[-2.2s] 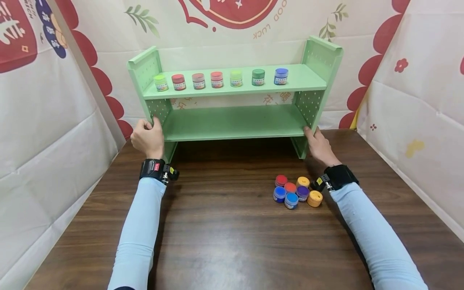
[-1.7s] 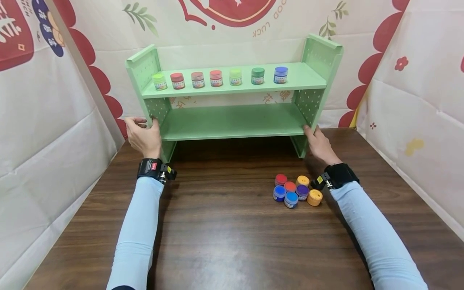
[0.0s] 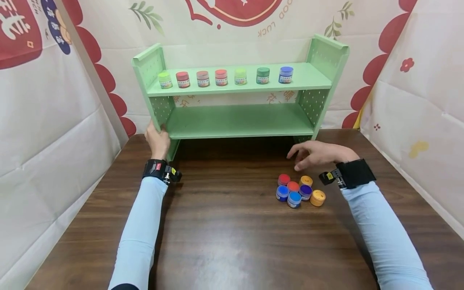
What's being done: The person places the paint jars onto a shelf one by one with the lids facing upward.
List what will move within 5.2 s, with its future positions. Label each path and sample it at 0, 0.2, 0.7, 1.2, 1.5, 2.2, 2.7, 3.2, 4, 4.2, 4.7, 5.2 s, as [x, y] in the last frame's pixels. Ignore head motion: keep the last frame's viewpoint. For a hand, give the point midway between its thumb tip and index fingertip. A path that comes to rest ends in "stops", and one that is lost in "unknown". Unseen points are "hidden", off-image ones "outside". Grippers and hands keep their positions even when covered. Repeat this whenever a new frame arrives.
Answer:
yellow paint jar: [306, 182] [306, 182] [303, 179] [299, 172] [299, 172] [296, 169] [294, 165] [295, 150] [300, 127] [297, 124] [292, 118] [292, 117]
right hand: [300, 163] [306, 173] [307, 175] [303, 171] [305, 174] [302, 168] [301, 163] [302, 150] [307, 124] [304, 122] [298, 117] [298, 115]

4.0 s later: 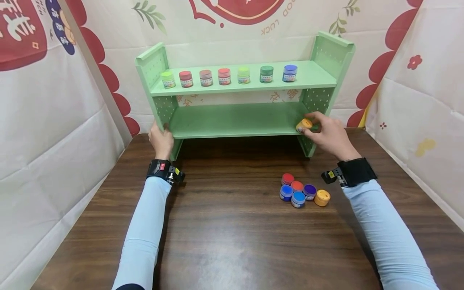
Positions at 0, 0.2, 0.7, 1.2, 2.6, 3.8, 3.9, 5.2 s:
yellow paint jar: [304, 126] [301, 123] [296, 117] stops
right hand: [311, 123] [308, 121] [302, 116] [302, 114] [306, 141] [298, 170] stops

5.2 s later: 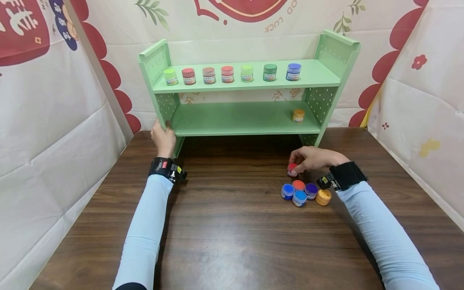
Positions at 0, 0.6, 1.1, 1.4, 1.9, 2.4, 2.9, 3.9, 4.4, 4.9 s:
dark red paint jar: [292, 170] [292, 167] [292, 167] [292, 167] [288, 159] [289, 140] [286, 164] [278, 179] [276, 164] [285, 121]
right hand: [298, 170] [299, 165] [298, 163] [298, 163] [296, 155] [297, 138] [294, 126] [282, 180] [283, 164] [290, 121]

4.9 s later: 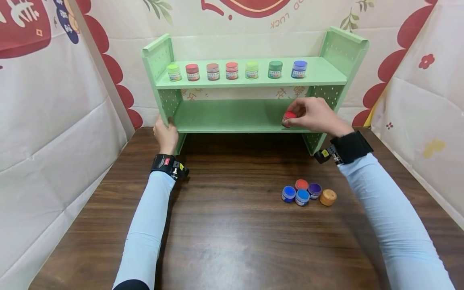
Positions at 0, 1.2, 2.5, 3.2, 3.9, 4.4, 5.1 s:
orange-red paint jar: [302, 185] [302, 185] [302, 185] [302, 185] [299, 176] [301, 171] [300, 171]
right hand: [294, 120] [289, 115] [300, 140] [305, 179] [305, 174] [306, 169] [307, 173]

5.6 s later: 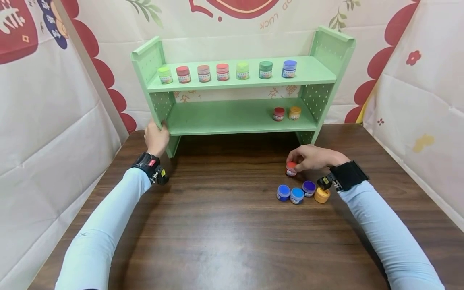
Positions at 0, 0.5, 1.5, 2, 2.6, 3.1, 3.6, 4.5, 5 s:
orange-red paint jar: [291, 169] [285, 157] [264, 115] stops
right hand: [298, 168] [292, 154] [269, 116] [265, 116] [264, 115] [265, 115] [267, 109] [283, 157] [285, 182]

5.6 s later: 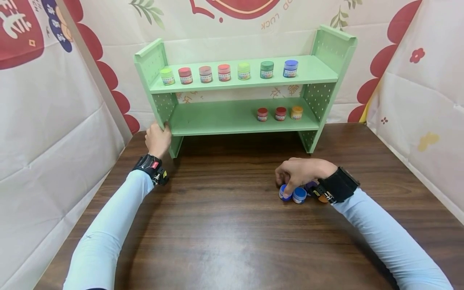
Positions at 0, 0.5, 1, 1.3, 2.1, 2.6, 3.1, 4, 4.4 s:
royal blue paint jar: [286, 193] [283, 182] [285, 174] [285, 174] [286, 174] [285, 172] [283, 170] [249, 121] [244, 119]
right hand: [289, 191] [289, 181] [290, 171] [290, 173] [291, 174] [291, 169] [288, 167] [255, 120] [250, 117]

